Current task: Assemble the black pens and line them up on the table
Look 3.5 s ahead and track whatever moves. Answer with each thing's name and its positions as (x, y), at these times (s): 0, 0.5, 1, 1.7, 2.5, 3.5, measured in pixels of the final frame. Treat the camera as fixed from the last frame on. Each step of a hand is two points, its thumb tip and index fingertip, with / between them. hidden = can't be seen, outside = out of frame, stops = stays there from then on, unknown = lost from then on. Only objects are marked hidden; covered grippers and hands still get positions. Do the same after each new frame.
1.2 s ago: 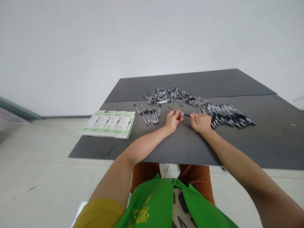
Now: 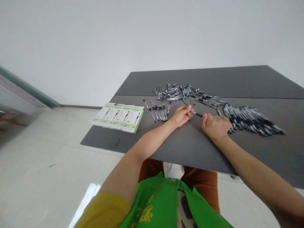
left hand: (193, 106)/(190, 108) (195, 108)/(192, 109) (197, 110)/(193, 112) (198, 111)/(194, 113) (199, 114)/(193, 115) (204, 119)/(199, 116)
right hand: (203, 115)/(206, 120) (199, 120)/(198, 116) (203, 120)/(203, 120) (202, 119)/(204, 120) (204, 119)/(206, 123) (206, 117)/(204, 120)

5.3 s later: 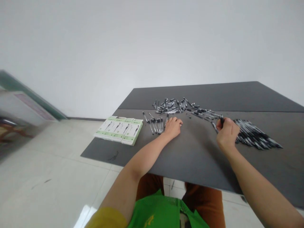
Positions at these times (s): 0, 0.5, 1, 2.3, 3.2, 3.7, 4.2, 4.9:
black gel pen: (222, 124) (220, 123) (217, 123) (227, 121) (219, 120) (209, 123) (196, 128) (191, 134)
left hand: (180, 125)/(182, 124) (177, 123)/(179, 122) (175, 111)/(177, 110) (177, 111)/(178, 111) (189, 112)/(185, 112) (184, 129)/(189, 125) (183, 129)/(186, 129) (186, 134)/(189, 130)

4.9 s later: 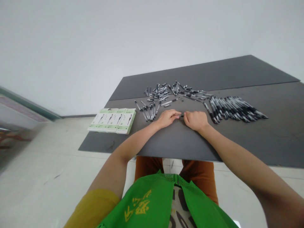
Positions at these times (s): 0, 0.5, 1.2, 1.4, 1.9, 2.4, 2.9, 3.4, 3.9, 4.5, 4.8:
left hand: (179, 117)/(181, 113) (177, 117)/(180, 108) (178, 116)/(178, 115) (182, 117)/(179, 109) (181, 116)/(177, 108) (179, 116)/(178, 114) (177, 113)/(174, 109) (169, 108)/(169, 107) (177, 115)/(177, 114) (179, 117)/(179, 116) (180, 118)/(181, 117)

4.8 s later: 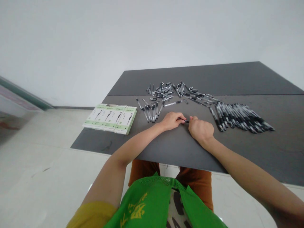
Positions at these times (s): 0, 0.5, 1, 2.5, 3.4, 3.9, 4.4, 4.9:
black gel pen: (189, 122) (191, 119) (194, 112) hidden hidden hidden hidden hidden
left hand: (184, 122)/(185, 120) (184, 117)/(185, 118) (186, 121)/(189, 118) (179, 120)/(184, 122) (179, 120)/(184, 122) (179, 120)/(184, 122) (178, 120)/(184, 122) (177, 119)/(181, 120)
right hand: (192, 119)/(195, 123) (195, 119)/(196, 122) (203, 95)/(200, 104) (204, 105)/(215, 110) (205, 104)/(208, 100) (196, 104)/(199, 99) unknown

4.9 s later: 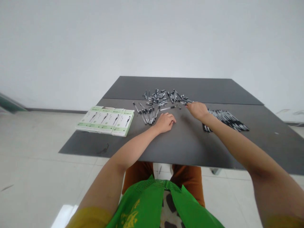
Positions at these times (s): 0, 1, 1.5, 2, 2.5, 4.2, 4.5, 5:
clear pen barrel with black grip: (168, 108) (172, 106) (172, 113) (171, 113) (171, 113) (162, 101) hidden hidden
black gel pen: (189, 105) (205, 103) (186, 119) (187, 120) (187, 120) hidden (209, 110) (210, 112)
left hand: (172, 122)/(176, 123) (175, 110)/(175, 108) (173, 114)/(173, 114) (173, 113)/(174, 113) (173, 113)/(175, 114) (161, 102)/(165, 101) (149, 97)/(151, 96) (150, 100)/(151, 101)
right hand: (187, 106)/(190, 107) (205, 107)/(203, 107) (186, 119)/(188, 123) stops

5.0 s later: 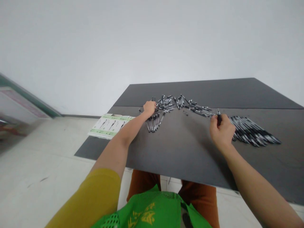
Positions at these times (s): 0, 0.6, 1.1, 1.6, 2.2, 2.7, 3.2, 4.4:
black gel pen: (219, 119) (192, 126) (190, 130) (189, 130) (185, 132) (187, 129) stops
left hand: (154, 107)/(156, 107) (177, 118)/(178, 118) (181, 128)/(182, 128) (181, 128)/(182, 128) (179, 130)/(181, 130) (180, 125)/(182, 126) (177, 123)/(177, 117) (176, 128)/(176, 129)
right hand: (213, 116)/(212, 119) (192, 127)/(192, 128) (192, 131)/(192, 132) (193, 131)/(193, 133) (188, 133)/(188, 135) (189, 131)/(191, 132) stops

